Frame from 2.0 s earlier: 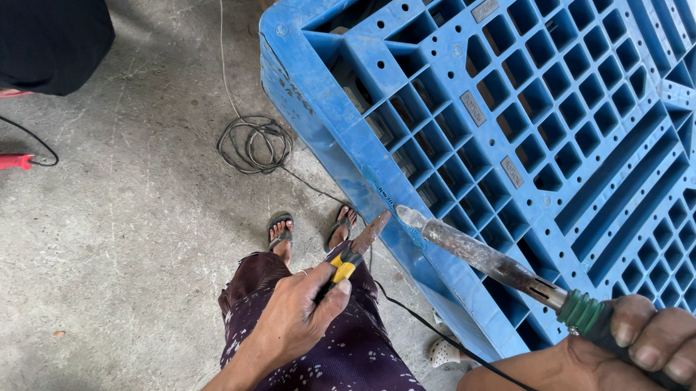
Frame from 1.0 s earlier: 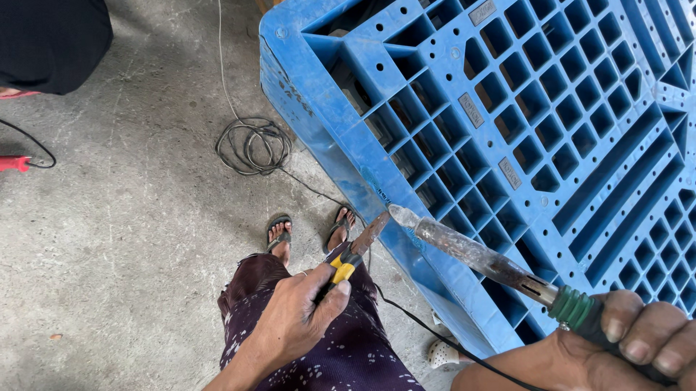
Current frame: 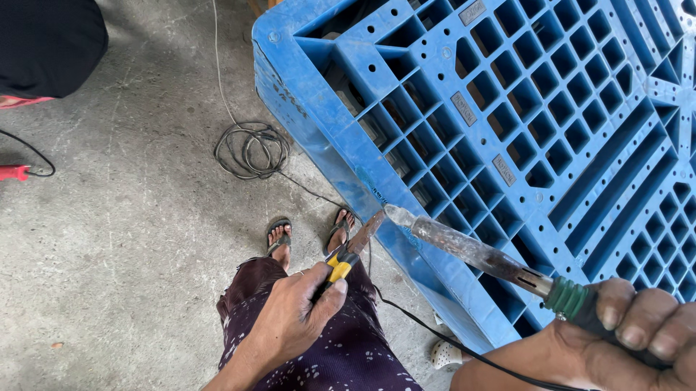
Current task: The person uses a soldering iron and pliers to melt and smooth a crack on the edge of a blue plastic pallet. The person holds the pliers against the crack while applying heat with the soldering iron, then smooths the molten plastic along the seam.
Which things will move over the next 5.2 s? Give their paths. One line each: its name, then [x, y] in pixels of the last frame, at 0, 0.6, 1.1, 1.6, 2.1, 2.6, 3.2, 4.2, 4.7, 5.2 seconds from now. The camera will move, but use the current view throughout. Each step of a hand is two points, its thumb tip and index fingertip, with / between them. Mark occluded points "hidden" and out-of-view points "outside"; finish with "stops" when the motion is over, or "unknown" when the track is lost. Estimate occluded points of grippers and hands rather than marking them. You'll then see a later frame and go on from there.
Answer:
soldering iron with green and black handle: [524, 277] [535, 288] [526, 279] [526, 276] [528, 275] [528, 275] [531, 277] [526, 275] stops
right hand: [689, 373]/[657, 357] [695, 388]/[659, 367] outside/[662, 357] outside/[664, 354] outside/[667, 351] outside/[665, 350] outside/[661, 354] outside/[653, 354] [692, 358]/[654, 355] outside/[655, 350]

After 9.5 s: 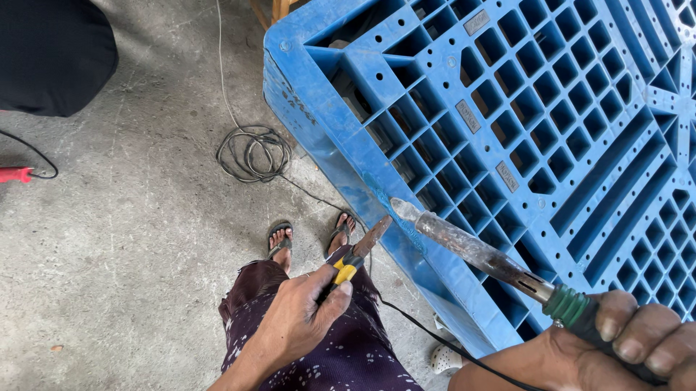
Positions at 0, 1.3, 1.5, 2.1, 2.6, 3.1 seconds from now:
soldering iron with green and black handle: [527, 282] [516, 274] [515, 272] [511, 266] [515, 265] [512, 255]
right hand: [693, 363]/[654, 361] [677, 360]/[645, 355] [669, 350]/[643, 349] [678, 344]/[640, 343] [680, 328]/[641, 331] [681, 313]/[644, 319]

